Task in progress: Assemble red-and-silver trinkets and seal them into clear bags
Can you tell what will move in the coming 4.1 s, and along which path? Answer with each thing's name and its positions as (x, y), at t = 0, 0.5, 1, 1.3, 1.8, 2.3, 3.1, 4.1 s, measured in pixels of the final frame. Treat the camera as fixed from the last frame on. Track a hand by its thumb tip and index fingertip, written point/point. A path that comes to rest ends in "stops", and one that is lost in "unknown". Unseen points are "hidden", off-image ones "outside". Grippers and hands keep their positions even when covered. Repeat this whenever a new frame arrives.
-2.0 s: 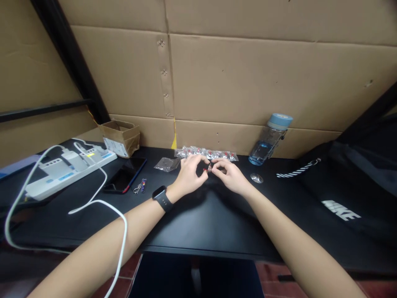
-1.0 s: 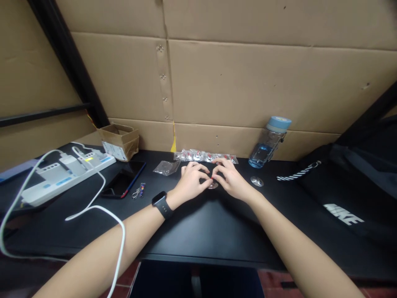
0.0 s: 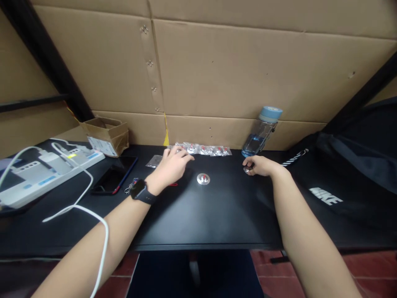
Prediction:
silver disc with red centre: (203, 179) (203, 179) (203, 179) (203, 179) (203, 179) (203, 179) (203, 179) (206, 164)
silver disc: (248, 170) (248, 170) (248, 166) (214, 157) (205, 159) (203, 164) (203, 167) (213, 165)
small red plastic piece: (174, 185) (176, 184) (194, 165) (202, 163) (205, 162) (202, 165) hidden hidden
left hand: (185, 165)/(195, 162) (177, 187)/(173, 184) (192, 165)/(194, 166) (202, 165)/(203, 162) (203, 162)/(202, 162) (202, 163)/(203, 164) (196, 158)/(198, 156) (203, 163)/(202, 167)
right hand: (249, 174)/(244, 166) (249, 174)/(242, 166) (248, 173)/(243, 167) (216, 165)/(213, 150) (208, 173)/(207, 151) (204, 174)/(206, 154) (210, 166)/(207, 168) (220, 162)/(219, 165)

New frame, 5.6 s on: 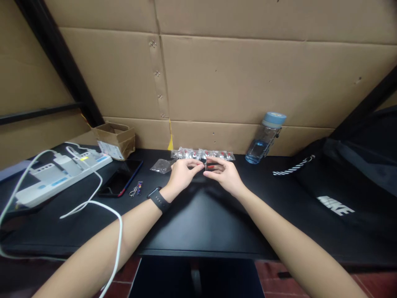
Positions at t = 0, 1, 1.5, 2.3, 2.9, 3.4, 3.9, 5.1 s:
silver disc with red centre: (205, 166) (217, 172) (219, 174) (214, 177) (208, 177) (206, 176) (205, 174) (204, 172)
small clear plastic bag: (161, 166) (198, 172) (201, 171) (202, 173) (201, 173) (202, 170) (205, 176) (204, 172)
left hand: (204, 166)/(203, 166) (200, 189)/(207, 177) (205, 196)/(211, 183) (208, 195)/(214, 184) (208, 196)/(214, 186) (206, 197)/(216, 186) (202, 189)/(208, 186) (196, 170)/(194, 179)
right hand: (205, 174)/(207, 159) (218, 179)/(216, 173) (219, 181)/(218, 173) (215, 181)/(215, 176) (212, 181)/(211, 177) (207, 176)/(212, 171) (205, 173)/(209, 168) (211, 170)/(214, 178)

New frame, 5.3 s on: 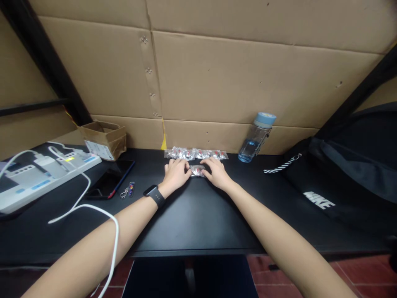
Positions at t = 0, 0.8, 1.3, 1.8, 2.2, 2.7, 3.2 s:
silver disc with red centre: (197, 171) (199, 171) (199, 171) (199, 169) (204, 163) (199, 157) (201, 158)
small clear plastic bag: (197, 171) (199, 171) (199, 171) (199, 169) (204, 163) (199, 157) (201, 158)
left hand: (190, 170)/(189, 170) (193, 173)/(190, 177) (193, 172)/(190, 176) (194, 172)/(189, 177) (192, 174)/(191, 176) (192, 176)/(190, 176) (191, 178)/(190, 176)
right hand: (203, 170)/(200, 166) (204, 168)/(201, 168) (204, 176)/(200, 164) (205, 173)/(203, 162) (211, 166)/(208, 158) (207, 159)/(207, 152) (212, 181)/(209, 175)

